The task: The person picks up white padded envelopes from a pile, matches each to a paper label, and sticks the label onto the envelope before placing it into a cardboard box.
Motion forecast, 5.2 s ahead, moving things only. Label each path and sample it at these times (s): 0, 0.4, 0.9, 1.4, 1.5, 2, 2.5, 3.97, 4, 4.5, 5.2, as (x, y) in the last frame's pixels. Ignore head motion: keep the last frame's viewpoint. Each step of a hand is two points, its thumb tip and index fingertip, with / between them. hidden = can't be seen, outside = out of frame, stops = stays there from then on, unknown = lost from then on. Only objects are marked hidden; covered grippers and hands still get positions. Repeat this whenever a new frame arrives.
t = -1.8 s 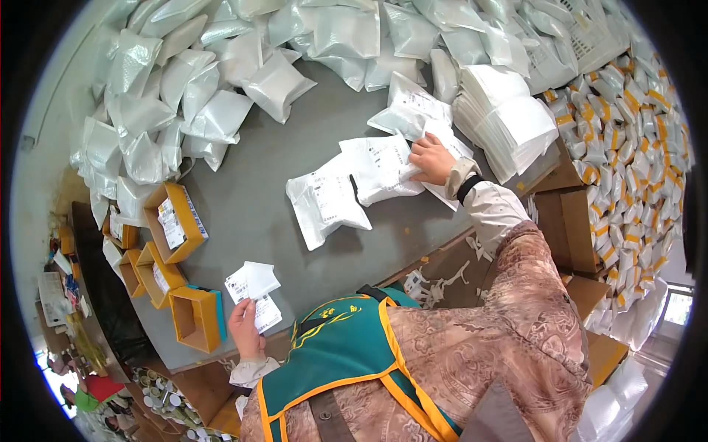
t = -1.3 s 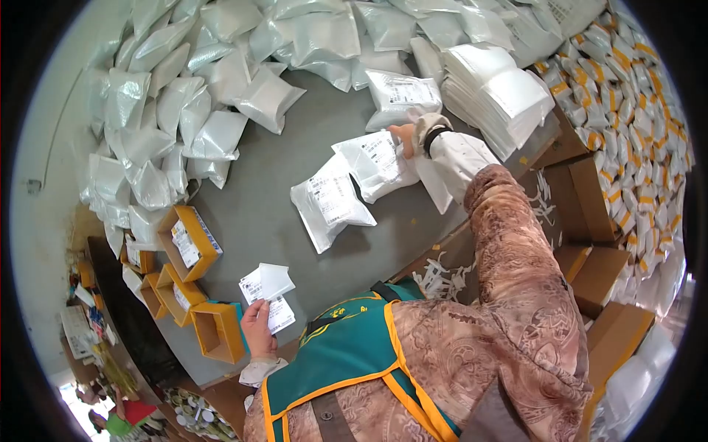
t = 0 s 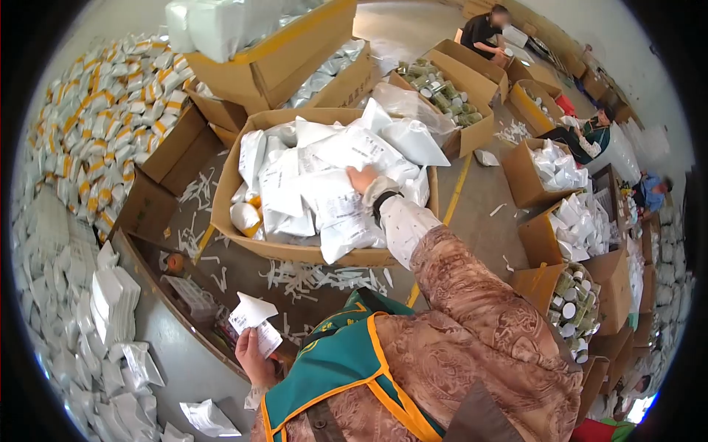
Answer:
stack of shipping labels: (257, 329) (271, 313) (256, 322) (245, 371) (250, 378) (291, 427) (277, 426) (248, 411) (247, 408) (251, 364) (237, 341)
white padded envelope: (209, 419) (209, 419) (209, 419) (209, 419) (209, 419) (204, 420) (162, 400) (121, 275) (124, 255) (244, 172) hidden
white padded envelope: (140, 364) (140, 364) (140, 364) (140, 364) (140, 364) (140, 364) (140, 364) (170, 168) (174, 150) (294, 145) hidden
left hand: (251, 333)/(253, 329) (265, 314)/(268, 312) (253, 327)/(255, 323) (245, 374)/(247, 370) (251, 382)/(251, 377) (293, 427)/(293, 425) (277, 426)/(277, 425) (246, 415)/(247, 410) (245, 412)/(245, 408) (250, 370)/(250, 365) (239, 345)/(237, 339)
right hand: (347, 168)/(366, 169) (403, 137)/(412, 120) (383, 146)/(388, 122) (322, 222)/(311, 212) (290, 230)/(281, 221) (207, 381)/(215, 372) (165, 372)/(168, 371) (195, 212)/(198, 203) (198, 193)/(200, 187) (287, 192)/(284, 189) (229, 316)/(224, 311)

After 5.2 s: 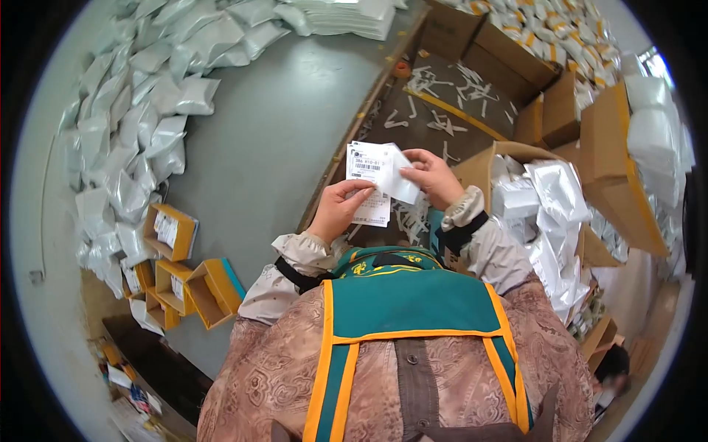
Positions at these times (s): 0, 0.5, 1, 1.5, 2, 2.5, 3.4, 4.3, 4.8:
stack of shipping labels: (370, 185) (275, 180) (239, 167) (255, 169) (270, 206) (277, 225) (284, 190) (251, 166) (251, 156)
white padded envelope: hidden hidden hidden hidden hidden (254, 135) (285, 85) stops
white padded envelope: (173, 128) (173, 128) (173, 128) (173, 128) (161, 130) (205, 123) (223, 96) stops
printed shipping label: hidden hidden hidden hidden hidden hidden hidden (248, 168) (235, 127)
left hand: (368, 191)/(373, 186) (267, 192)/(275, 172) (243, 171)/(237, 161) (259, 169)/(251, 166) (273, 206)/(265, 203) (281, 226)/(271, 222) (287, 190)/(276, 188) (255, 165)/(241, 163) (248, 154)/(243, 150)
right hand: (404, 173)/(403, 160) (292, 167)/(291, 170) (236, 109)/(238, 107) (188, 59)/(179, 49) (169, 135)/(147, 130) (247, 128)/(234, 122) (312, 94)/(311, 93) (264, 144)/(271, 146) (254, 119)/(256, 125)

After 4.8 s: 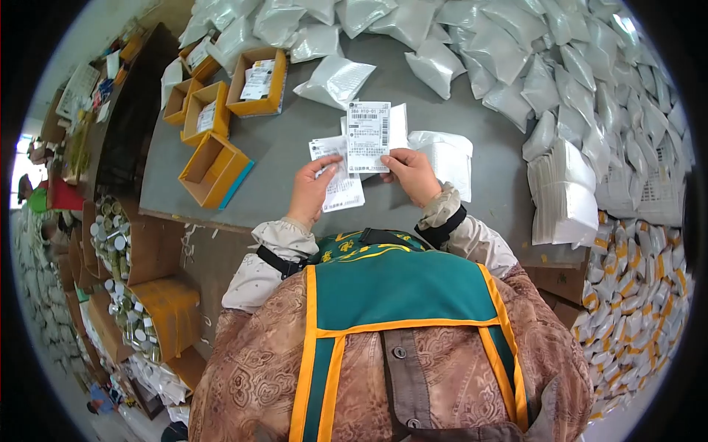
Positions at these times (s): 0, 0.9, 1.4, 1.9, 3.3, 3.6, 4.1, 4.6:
stack of shipping labels: (337, 173) (373, 182) (375, 185) (385, 198) (312, 226) (304, 224) (283, 230) (301, 208)
printed shipping label: (368, 137) (400, 138) (401, 140) (404, 160) (445, 151) (434, 148) (451, 153) (447, 142)
left hand: (339, 169)/(343, 159) (375, 176)/(378, 172) (378, 177)/(379, 174) (391, 191)/(392, 188) (311, 221)/(312, 216) (302, 218)/(303, 213) (280, 222)/(281, 217) (298, 205)/(299, 198)
right hand: (383, 160)/(378, 162) (412, 162)/(407, 160) (411, 163)/(415, 153) (410, 187)/(408, 181) (428, 148)/(456, 132) (425, 147)/(453, 130) (478, 151)/(493, 135) (423, 165)/(424, 144)

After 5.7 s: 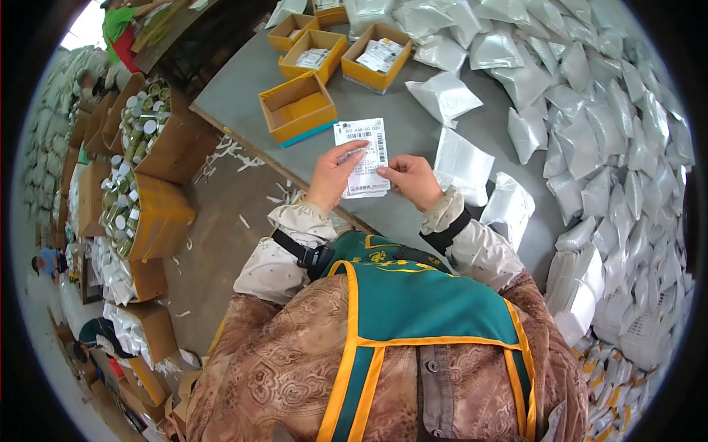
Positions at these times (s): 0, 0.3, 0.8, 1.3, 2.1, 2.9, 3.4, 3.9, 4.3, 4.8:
stack of shipping labels: (362, 160) (377, 170) (395, 180) (396, 185) (372, 201) (354, 209) (348, 211) (339, 213) (330, 212) (318, 216)
white padded envelope: (462, 166) (462, 166) (462, 166) (462, 166) (462, 166) (462, 166) (462, 166) (454, 173) (475, 172) (485, 178)
printed shipping label: (363, 156) (415, 138) (426, 138) (423, 146) (490, 156) (460, 163) (463, 167) (452, 168) (469, 177) (478, 180)
left hand: (362, 156)/(368, 145) (380, 163)/(384, 155) (397, 172)/(400, 170) (399, 177)/(402, 174) (376, 196)/(378, 193) (355, 203)/(356, 200) (349, 206)/(350, 202) (340, 204)/(340, 201) (330, 206)/(332, 203) (316, 210)/(317, 207)
right hand: (381, 171)/(384, 178) (425, 157)/(421, 162) (436, 157)/(432, 162) (416, 181)/(420, 168) (508, 148)/(502, 146) (454, 188)/(445, 165) (458, 169)/(453, 160) (434, 177)/(435, 157) (452, 179)/(462, 173) (450, 116)/(450, 121)

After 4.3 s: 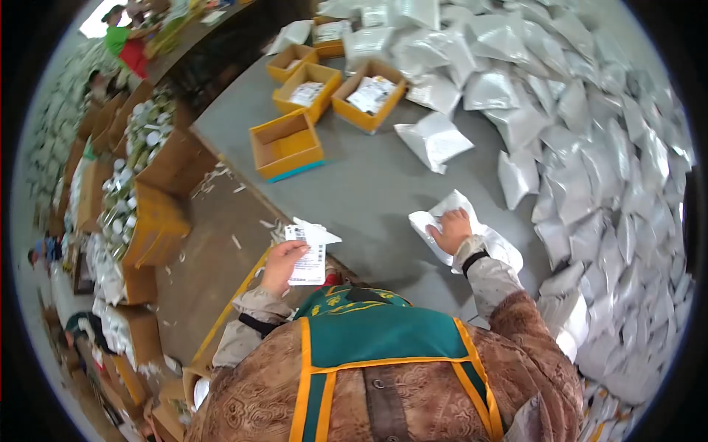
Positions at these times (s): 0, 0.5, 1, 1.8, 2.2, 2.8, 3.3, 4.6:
stack of shipping labels: (305, 254) (294, 258) (296, 251) (308, 248) (315, 235) (277, 225) (315, 222) (344, 240)
white padded envelope: (434, 140) (433, 140) (406, 193) (402, 196) (398, 204) stops
printed shipping label: (448, 225) (459, 228) (468, 231) stops
printed shipping label: hidden hidden hidden hidden hidden (279, 220) (348, 183) (349, 204)
left hand: (305, 249)/(308, 245) (292, 252)/(293, 248) (292, 245)/(295, 241) (305, 241)/(308, 237) (316, 233)/(319, 227) (273, 223)/(276, 213) (314, 217)/(318, 208) (347, 232)/(349, 229)
right hand: (430, 228)/(442, 220) (438, 160)/(438, 164) (401, 210)/(407, 205) (408, 221)/(408, 190) (342, 222)/(344, 213) (301, 231)/(307, 236) (359, 206)/(358, 211) (359, 226)/(358, 224)

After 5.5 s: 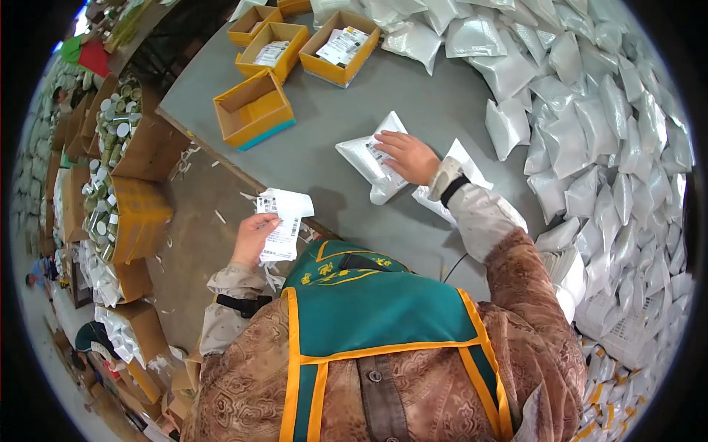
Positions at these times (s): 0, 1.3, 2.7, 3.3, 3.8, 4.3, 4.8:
stack of shipping labels: (279, 227) (307, 206) (332, 174) (320, 175) (348, 179) (346, 199) (347, 200)
white padded envelope: (452, 182) (466, 203) (474, 198) stops
white padded envelope: (507, 127) (507, 127) (401, 150) (400, 142) (416, 149) stops
printed shipping label: (384, 155) (354, 161) stops
printed shipping label: hidden hidden (337, 174) (325, 175) (360, 167) (374, 150) (373, 147)
left hand: (277, 222)/(279, 218) (305, 198)/(306, 194) (330, 177)/(337, 166) (318, 176)/(325, 166) (350, 174)/(356, 159) (349, 188)/(353, 183) (349, 189)/(353, 185)
right hand: (388, 164)/(380, 147) (453, 189)/(456, 174) (398, 179)/(396, 186) (404, 165)/(426, 145) (374, 181)/(373, 183) (391, 165)/(388, 167) (391, 161)/(386, 162)

